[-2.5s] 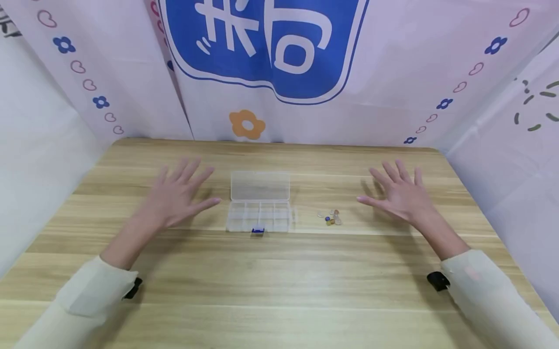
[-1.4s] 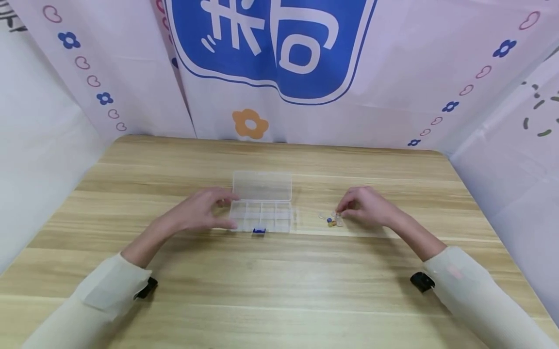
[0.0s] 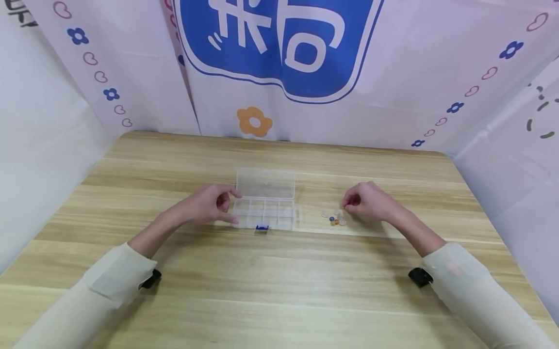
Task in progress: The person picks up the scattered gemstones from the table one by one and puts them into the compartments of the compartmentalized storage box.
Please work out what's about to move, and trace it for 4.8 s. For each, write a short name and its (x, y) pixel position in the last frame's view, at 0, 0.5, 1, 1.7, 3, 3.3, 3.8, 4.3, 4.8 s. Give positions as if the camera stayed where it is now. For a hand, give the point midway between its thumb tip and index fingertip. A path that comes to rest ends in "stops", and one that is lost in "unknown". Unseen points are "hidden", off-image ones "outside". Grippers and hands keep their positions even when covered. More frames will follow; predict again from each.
orange gemstone: (341, 207) hidden hidden hidden (246, 199) (240, 204) stops
right hand: (337, 208) (317, 201) (293, 199) (269, 200) (239, 200) (242, 200) (273, 202) (305, 204) (312, 213)

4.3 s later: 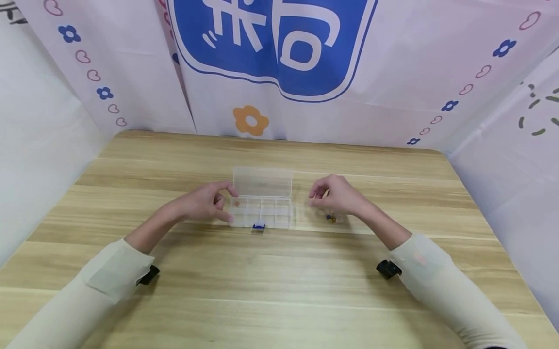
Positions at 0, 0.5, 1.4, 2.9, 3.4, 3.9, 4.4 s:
pale pink gemstone: (321, 212) (321, 212) (314, 204) (279, 196) (263, 198) (253, 204) (239, 209)
right hand: (301, 202) (309, 212) (306, 203) (272, 197) (257, 201) (246, 206) (231, 210)

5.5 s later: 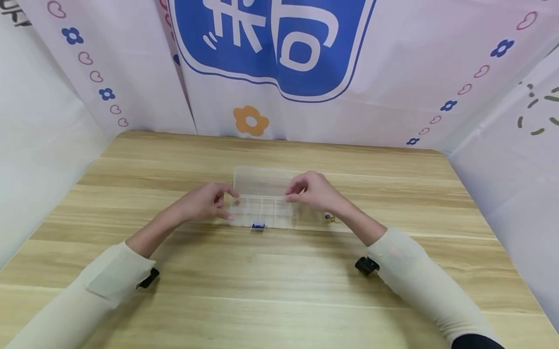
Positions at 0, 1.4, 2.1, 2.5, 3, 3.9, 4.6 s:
clear pinkish gemstone: (337, 220) (337, 220) (338, 217) (339, 214) (330, 204) (302, 195) (280, 193)
right hand: (278, 198) (330, 216) (331, 217) (331, 212) (322, 206) (295, 197) (274, 194)

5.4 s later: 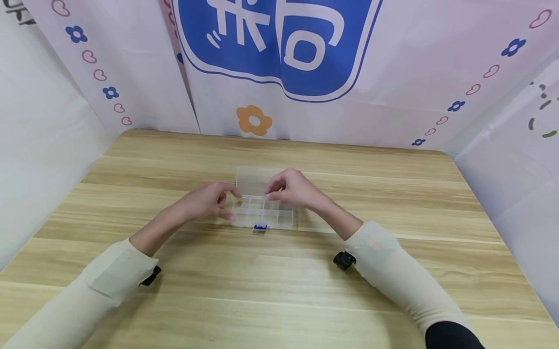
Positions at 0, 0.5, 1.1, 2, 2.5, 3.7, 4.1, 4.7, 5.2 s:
clear pinkish gemstone: (265, 196) (251, 206) stops
pale blue gemstone: (335, 215) (335, 215) (335, 215) (335, 215) (334, 212) (326, 206) (321, 203) (313, 202) (302, 200)
right hand: (258, 197) (250, 199) (259, 198) (323, 208) (325, 211) (321, 205) (315, 204) (307, 202) (295, 201)

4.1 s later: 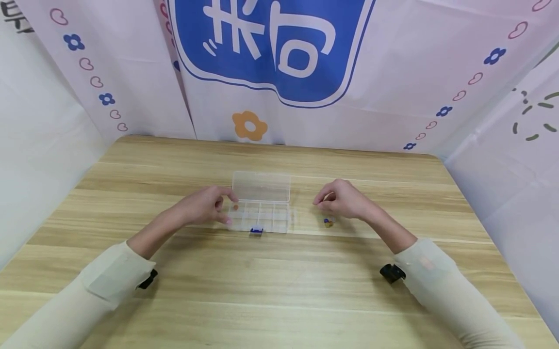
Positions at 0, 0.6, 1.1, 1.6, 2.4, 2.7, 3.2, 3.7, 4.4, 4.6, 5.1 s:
pale blue gemstone: (315, 206) (308, 204) (298, 203) (284, 204) (263, 207) (259, 209) (250, 215) (248, 220) stops
right hand: (310, 206) (302, 205) (290, 204) (279, 204) (257, 208) (253, 210) (246, 215) (260, 212) (302, 201) (309, 202) (321, 211)

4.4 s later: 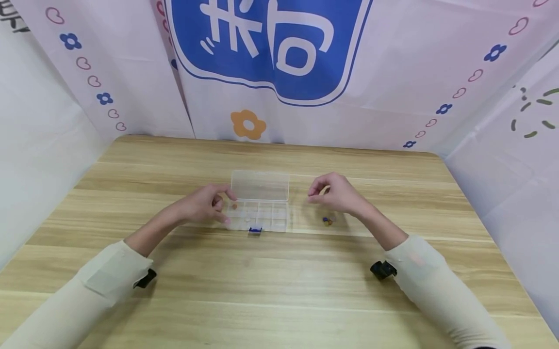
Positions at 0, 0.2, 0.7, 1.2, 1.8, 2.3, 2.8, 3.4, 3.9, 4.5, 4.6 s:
clear whitish gemstone: (332, 216) (332, 216) (332, 216) (331, 215) (330, 212) (319, 201) (301, 200) (279, 202) (266, 201) hidden hidden
right hand: (301, 200) (308, 201) (320, 209) (323, 216) (323, 213) (312, 205) (295, 201) (273, 204) (261, 203) stops

